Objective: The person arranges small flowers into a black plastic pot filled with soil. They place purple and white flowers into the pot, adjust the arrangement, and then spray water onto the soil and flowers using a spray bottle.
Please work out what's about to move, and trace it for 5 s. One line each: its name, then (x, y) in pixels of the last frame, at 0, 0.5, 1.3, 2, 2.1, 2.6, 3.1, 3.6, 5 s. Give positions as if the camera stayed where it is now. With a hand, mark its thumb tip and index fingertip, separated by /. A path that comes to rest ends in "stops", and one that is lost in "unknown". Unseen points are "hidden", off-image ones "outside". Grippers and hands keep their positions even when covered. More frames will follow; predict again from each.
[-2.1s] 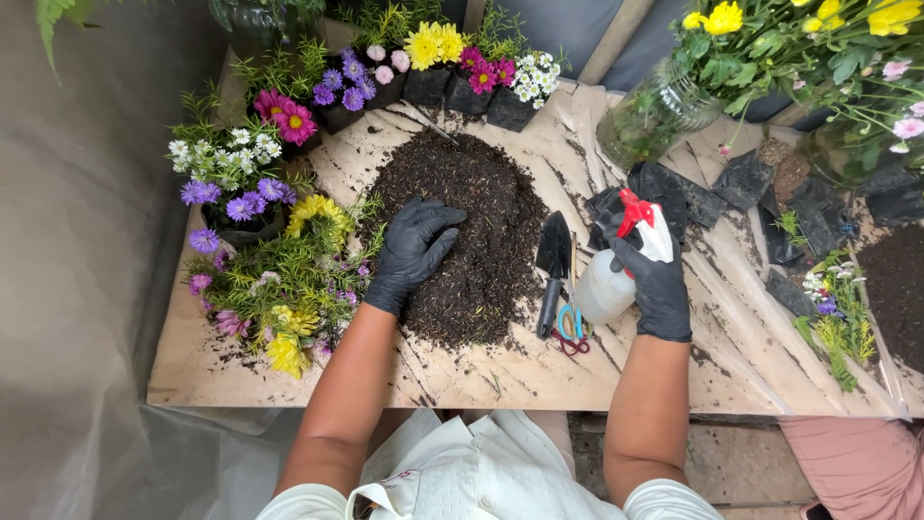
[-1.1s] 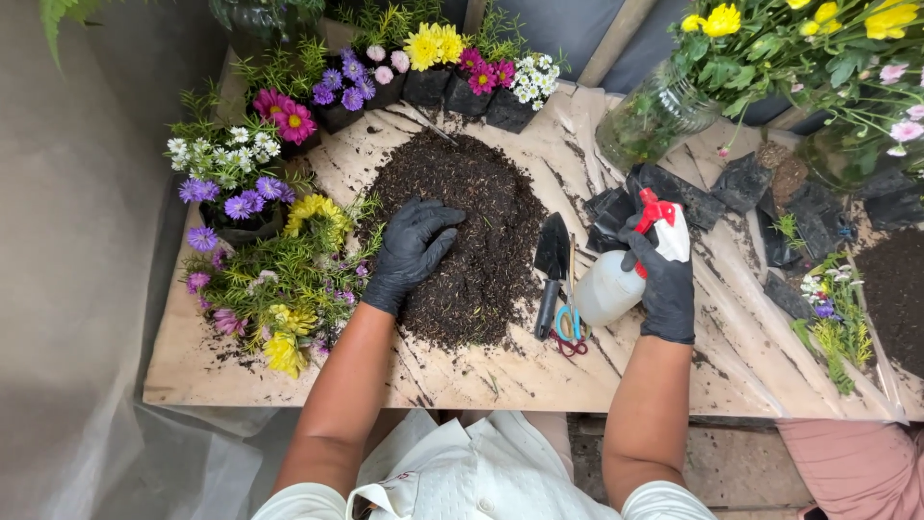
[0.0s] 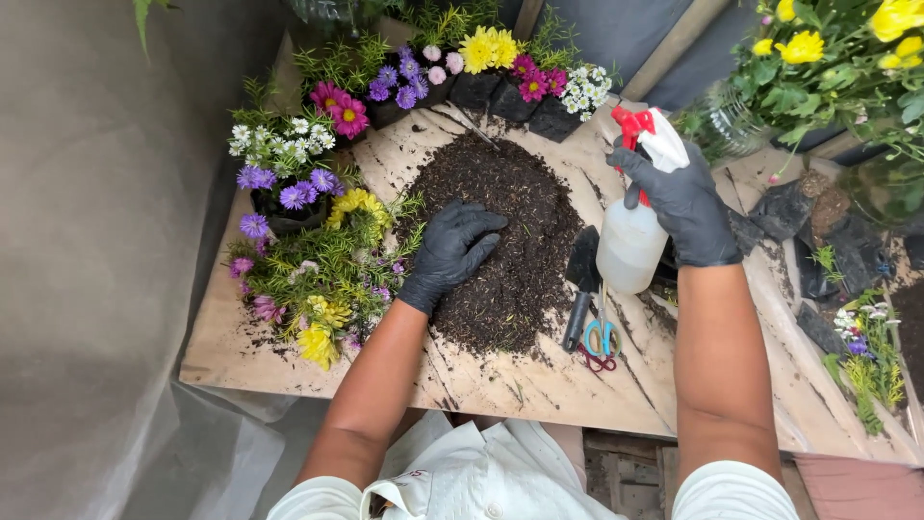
white spray bottle with red trigger: (637, 217) (607, 194) (561, 203) (530, 202) (528, 207) (509, 239) (500, 253) (519, 230) (540, 205)
right hand: (600, 150)/(605, 165) (583, 123)/(588, 90) (506, 153)/(518, 141) (471, 165)/(473, 138) (465, 173)/(466, 145) (440, 211)/(440, 187) (421, 233)/(420, 209) (452, 207)/(455, 171) (479, 165)/(479, 118)

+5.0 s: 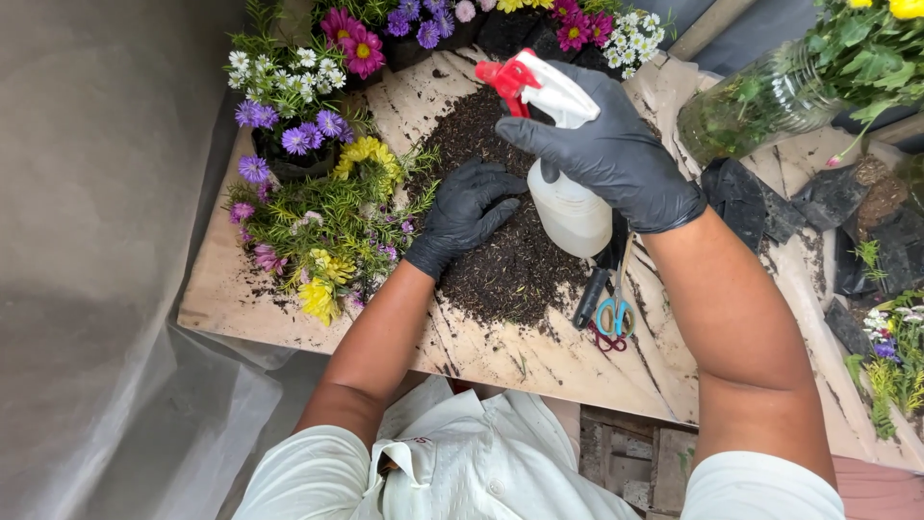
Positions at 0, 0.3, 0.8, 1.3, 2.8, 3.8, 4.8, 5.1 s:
white spray bottle with red trigger: (564, 176) (578, 159) (622, 144) (670, 140) (641, 148) hidden (785, 321) (767, 329)
right hand: (499, 123)/(505, 67) (520, 93)/(528, 44) (577, 69)/(582, 34) (657, 39)/(673, 26) (612, 61)/(661, 4) unknown

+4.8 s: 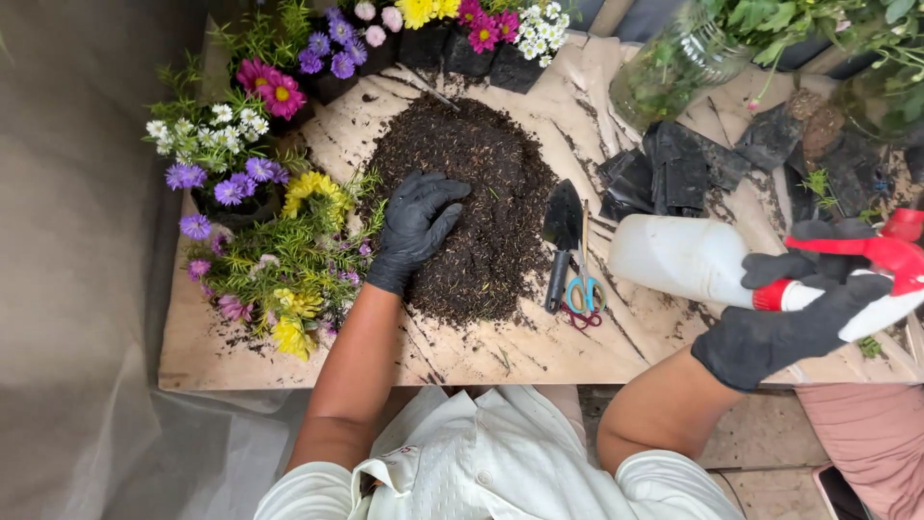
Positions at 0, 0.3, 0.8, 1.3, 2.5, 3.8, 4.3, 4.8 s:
white spray bottle with red trigger: (736, 267) (710, 279) (627, 255) (635, 243) (628, 212) (518, 220) (374, 250) (451, 196)
left hand: (461, 206)/(465, 192) (461, 206)/(467, 191) (467, 204)/(476, 191) (471, 202)/(480, 188) (471, 202)/(478, 186) (475, 204)/(481, 194) (483, 213)/(478, 197) (481, 206)/(475, 196)
right hand: (876, 279)/(893, 222) (803, 292)/(750, 257) (661, 253)/(615, 240) (696, 233)/(630, 217) (679, 179)/(646, 176) (462, 250)/(475, 181) (323, 290)/(329, 197) (384, 224)/(407, 155)

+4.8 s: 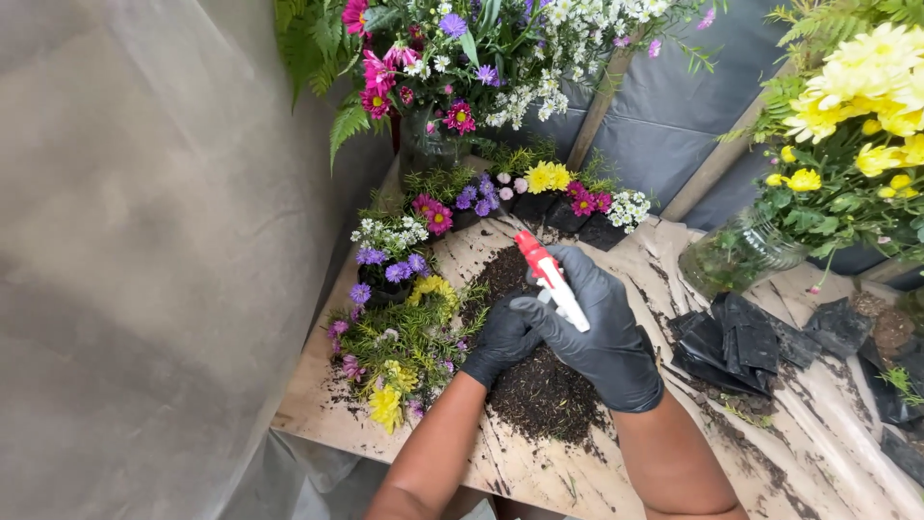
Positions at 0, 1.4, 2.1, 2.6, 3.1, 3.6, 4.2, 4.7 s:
white spray bottle with red trigger: (560, 293) (608, 223) (702, 214) (746, 249) (739, 295) (825, 264) (742, 377) (876, 469)
right hand: (514, 301)/(531, 264) (595, 184)/(589, 135) (757, 149)/(745, 115) (822, 194)/(786, 175) (796, 231)/(768, 209) outside (795, 355)/(746, 329) outside

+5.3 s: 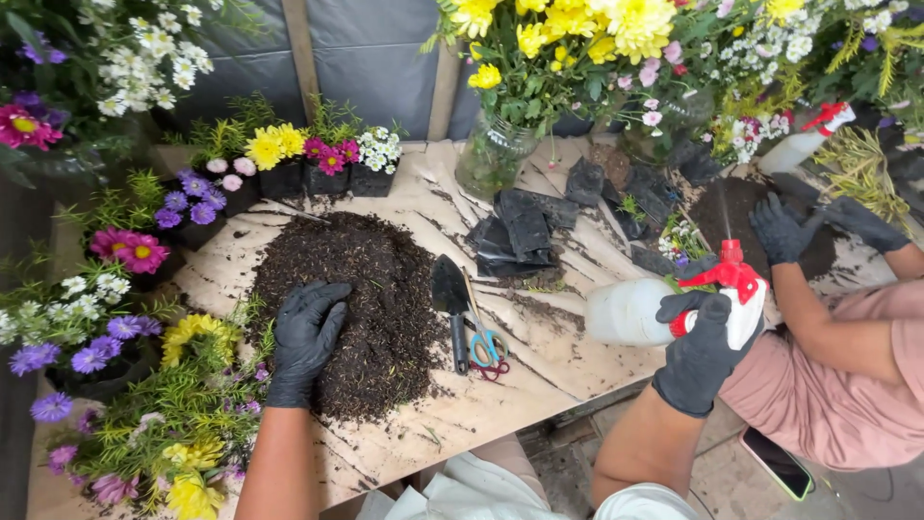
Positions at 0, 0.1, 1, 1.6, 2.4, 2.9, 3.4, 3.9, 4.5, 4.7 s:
white spray bottle with red trigger: (658, 311) (662, 312) (609, 323) (673, 235) (765, 241) (729, 294) (674, 321) (665, 274) (600, 310) (585, 308)
right hand: (725, 296)/(719, 260) (724, 291)/(714, 262) (630, 290)/(628, 276) (732, 185)/(703, 161) (870, 165)/(861, 140) (807, 240)/(791, 216) (742, 270)/(711, 263) (727, 224)/(704, 202) (640, 259)/(631, 239) (616, 256)/(613, 241)

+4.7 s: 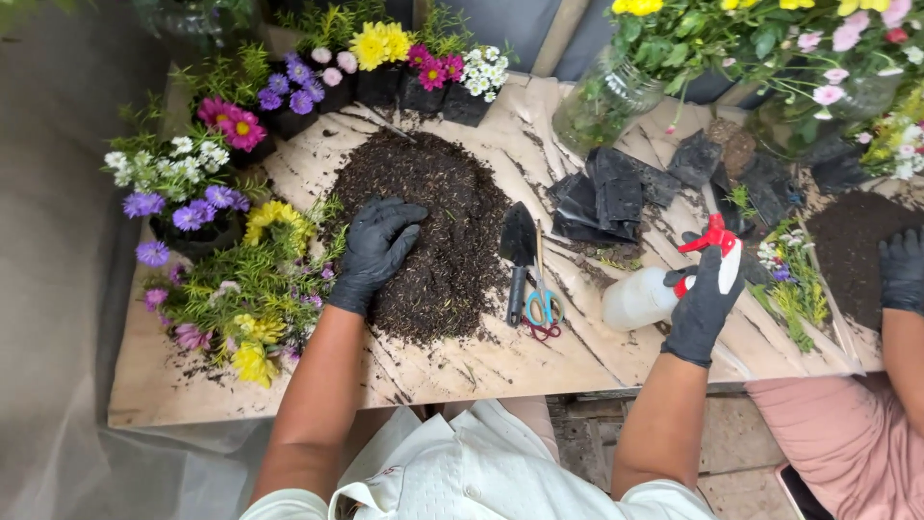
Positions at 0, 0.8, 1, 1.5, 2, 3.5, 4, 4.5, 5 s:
small black trowel: (518, 259) (518, 259) (519, 257) (543, 246) (546, 247) (545, 227) (545, 205) stops
scissors with blue and red handles: (541, 308) (541, 308) (550, 304) (584, 307) (582, 306) (585, 299) (585, 299) hidden hidden
thin wooden stick: (540, 253) (540, 253) (540, 252) (567, 253) (568, 269) (568, 248) (568, 248) (568, 248) hidden
left hand: (415, 227)/(422, 216) (397, 210)/(405, 197) (381, 203)/(390, 186) (310, 220)/(310, 180) (404, 355)/(392, 316) (380, 181)/(343, 166) (372, 150)/(357, 134) (390, 135)/(385, 128) (417, 126)/(419, 132)
right hand: (721, 247)/(720, 230) (586, 317)/(589, 299) (499, 318)/(493, 285) (518, 293)/(519, 261) (506, 299)/(501, 271) (514, 249)/(518, 223) (542, 218)/(521, 186) (506, 210)/(487, 159) (442, 138)/(434, 130)

